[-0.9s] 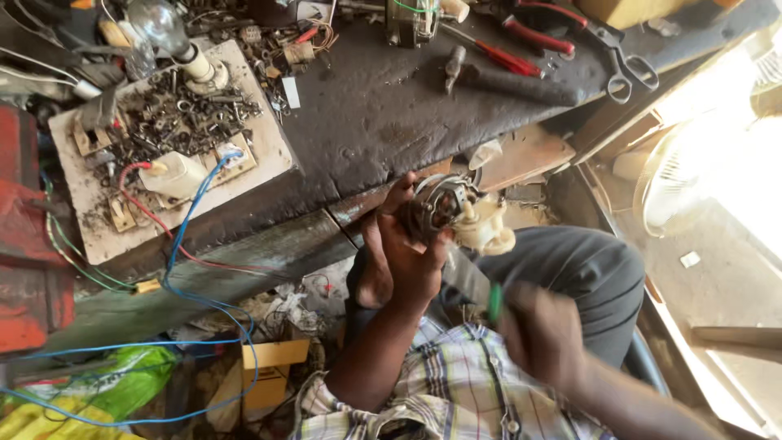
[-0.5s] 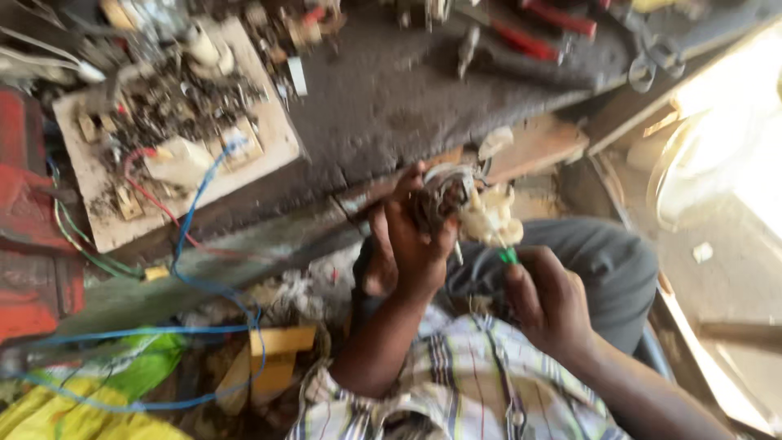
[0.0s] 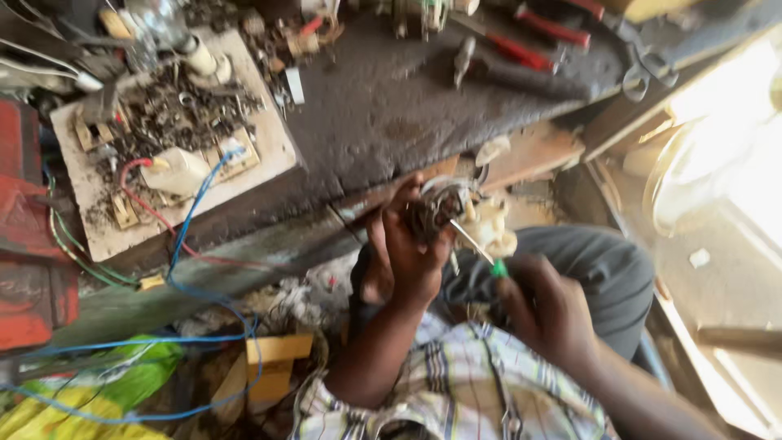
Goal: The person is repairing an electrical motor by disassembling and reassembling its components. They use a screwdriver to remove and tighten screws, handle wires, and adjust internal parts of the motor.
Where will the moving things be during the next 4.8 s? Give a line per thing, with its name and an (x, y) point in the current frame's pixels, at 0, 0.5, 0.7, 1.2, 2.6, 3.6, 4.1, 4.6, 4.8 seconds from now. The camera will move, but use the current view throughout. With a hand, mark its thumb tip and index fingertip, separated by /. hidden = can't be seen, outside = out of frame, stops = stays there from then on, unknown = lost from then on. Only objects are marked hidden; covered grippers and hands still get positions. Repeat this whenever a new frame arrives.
small electric motor with cream plastic gearbox: (458, 214) (460, 220) (455, 220) (451, 200) stops
green-handled screwdriver: (497, 266) (491, 272) (476, 363) (539, 310) (544, 270) (534, 258) stops
left hand: (446, 229)/(418, 189) (447, 233)/(418, 195) (445, 233)/(415, 197) (440, 213)/(409, 176) (442, 215)/(405, 174) (451, 218)/(410, 174) stops
right hand: (500, 303)/(508, 290) (498, 308)/(505, 288) (487, 345)/(494, 336) (547, 326)/(567, 309) (552, 286)/(571, 267) (543, 280)/(548, 255) (532, 290)/(548, 261) (530, 275)/(578, 244) (544, 287)/(587, 252)

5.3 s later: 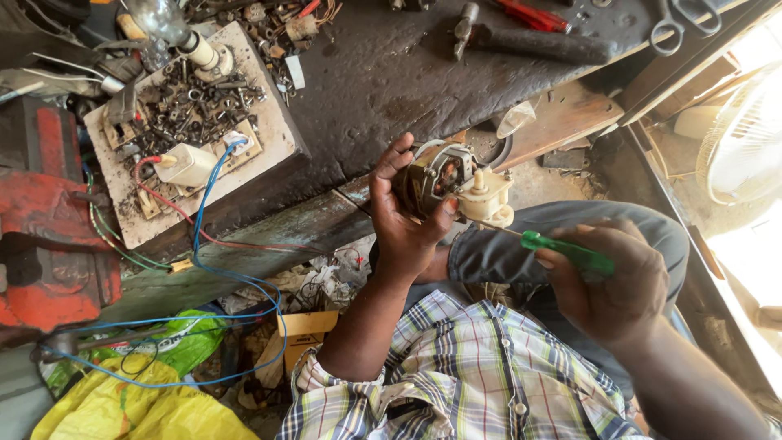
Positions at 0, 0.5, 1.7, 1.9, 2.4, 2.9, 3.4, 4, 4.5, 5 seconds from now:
small electric motor with cream plastic gearbox: (453, 183) (455, 188) (447, 186) (444, 128) (434, 110) (433, 107) (446, 104) (455, 63) (457, 58) (427, 84)
green-handled screwdriver: (530, 240) (532, 249) (542, 273) (548, 254) (533, 216) (505, 156) (506, 157) hidden hidden (493, 127)
left hand: (451, 202)/(409, 157) (455, 205)/(413, 159) (463, 196)/(414, 148) (454, 136)/(416, 78) (442, 116)/(412, 66) (444, 112)/(413, 64) (450, 109)/(422, 60) (466, 51)/outside (463, 51)/outside (442, 90)/(399, 44)
right hand: (542, 248)/(586, 223) (540, 269)/(561, 240) (554, 286)/(557, 261) (557, 270)/(559, 252) (543, 232)/(549, 216) (515, 169)/(517, 151) (498, 174)/(498, 154) (368, 197)/(336, 215) (368, 198)/(342, 215) (486, 131)/(500, 122)

